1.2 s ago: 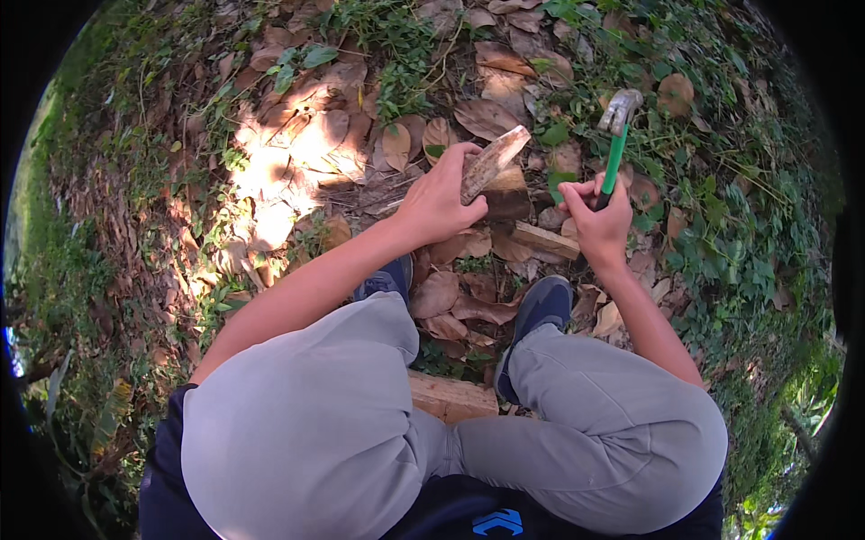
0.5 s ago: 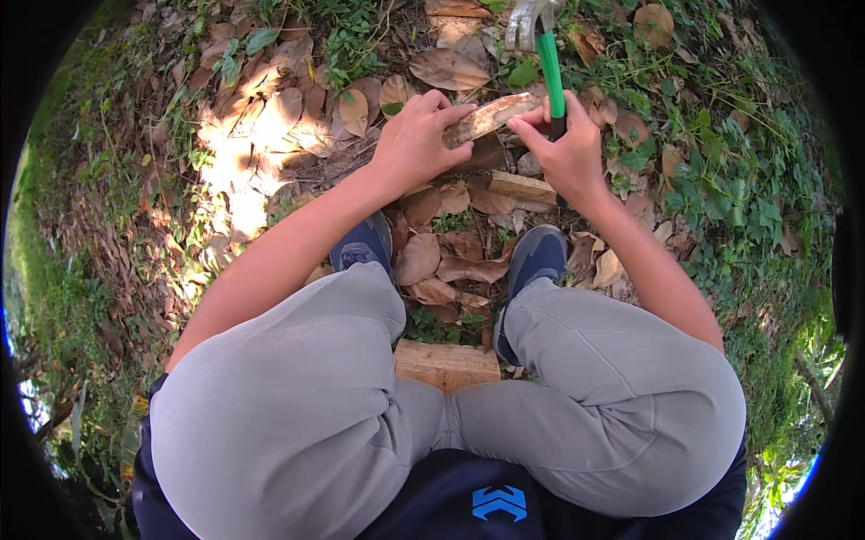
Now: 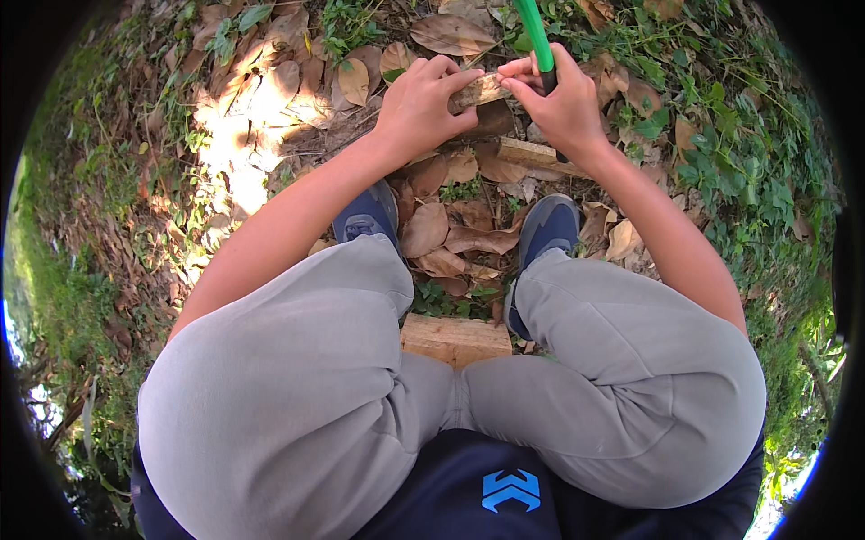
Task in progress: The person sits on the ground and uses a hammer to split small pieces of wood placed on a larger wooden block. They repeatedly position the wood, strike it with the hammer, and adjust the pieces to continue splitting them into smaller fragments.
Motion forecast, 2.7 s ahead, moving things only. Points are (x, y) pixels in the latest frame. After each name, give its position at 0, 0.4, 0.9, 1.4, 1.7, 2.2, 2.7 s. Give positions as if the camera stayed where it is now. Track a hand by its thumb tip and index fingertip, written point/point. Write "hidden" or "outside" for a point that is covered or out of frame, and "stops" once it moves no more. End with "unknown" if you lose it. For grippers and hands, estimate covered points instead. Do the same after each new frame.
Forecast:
green-handled claw hammer: (534, 27) (512, 28) (472, 23) (464, 30) (478, 22) (571, 88) (560, 105)
left hand: (471, 110)/(480, 75) (470, 113)/(478, 74) (484, 107)/(486, 67) (484, 89)/(484, 69) (479, 85)/(484, 68) (486, 80)/(483, 70) (492, 87)/(486, 76)
right hand: (506, 77)/(525, 65) (499, 74)/(513, 59) (495, 77)/(509, 60) (490, 80)/(504, 61) (485, 81)/(502, 58) (568, 133)/(573, 130) (579, 149)/(579, 131)

